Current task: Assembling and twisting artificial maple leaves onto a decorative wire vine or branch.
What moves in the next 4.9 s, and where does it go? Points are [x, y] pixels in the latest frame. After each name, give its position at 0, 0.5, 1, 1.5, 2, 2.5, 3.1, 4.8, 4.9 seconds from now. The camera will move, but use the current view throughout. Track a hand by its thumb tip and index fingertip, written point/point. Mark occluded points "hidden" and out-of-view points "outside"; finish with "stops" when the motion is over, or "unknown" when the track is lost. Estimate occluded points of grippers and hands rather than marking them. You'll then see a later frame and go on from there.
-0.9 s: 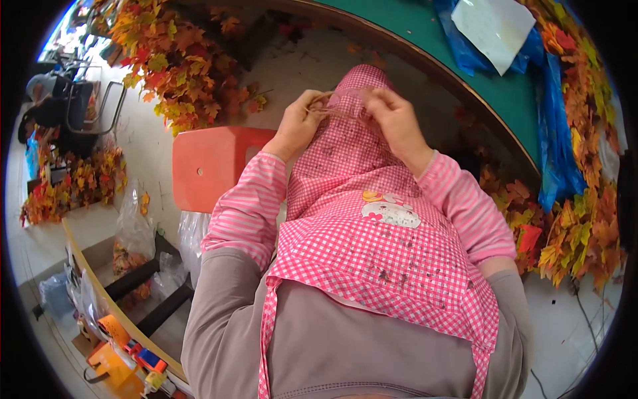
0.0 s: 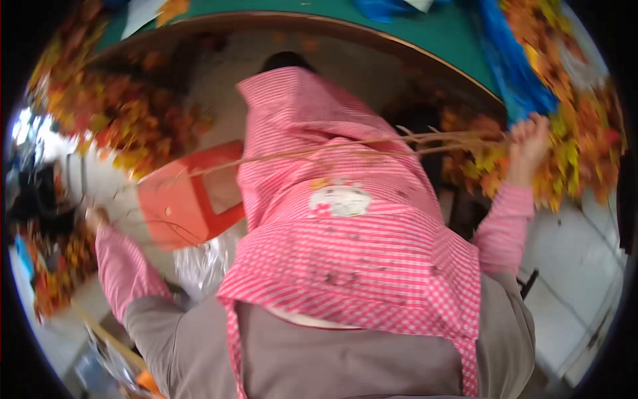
brown branching wire vine: [309, 152] [209, 116] [188, 124] [275, 149] [224, 132] [196, 126] [268, 131] [289, 135] [289, 134]
left hand: [96, 195]/[95, 199] [92, 175]/[90, 177] [97, 194]/[95, 193] [124, 195]/[122, 198] [133, 147]/[126, 144] [149, 153]/[147, 152] [224, 113]/[249, 132] [175, 186]/[173, 169] [189, 182]/[187, 163]
right hand: [543, 113]/[533, 115] [425, 101]/[441, 95] [304, 65]/[320, 43] [446, 111]/[436, 81] [433, 116]/[428, 103] [275, 126]/[262, 109] [287, 106]/[285, 102] [362, 98]/[358, 103] [357, 103]/[354, 106]

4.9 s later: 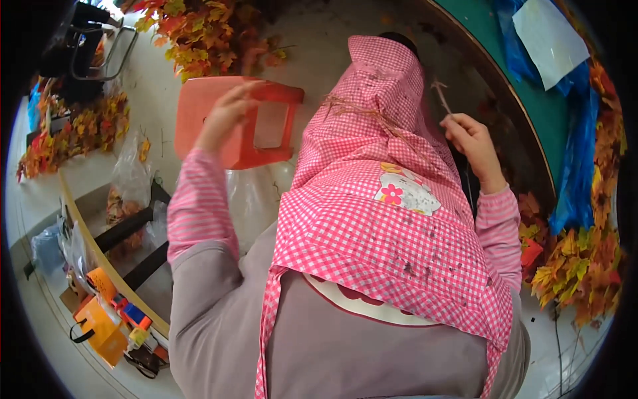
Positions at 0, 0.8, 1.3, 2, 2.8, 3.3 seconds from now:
brown branching wire vine: [374, 114] [369, 74] [319, 122] [275, 171] [241, 70] [479, 141]
left hand: [246, 104]/[253, 85] [263, 66]/[263, 66] [59, 145]/[51, 147] [207, 90]/[204, 85] [237, 87]/[214, 77] [300, 58]/[303, 50]
right hand: [450, 124]/[444, 124] [420, 93]/[416, 99] [471, 122]/[470, 122] [450, 132]/[453, 130] [452, 135]/[454, 133] [479, 133]/[471, 134]

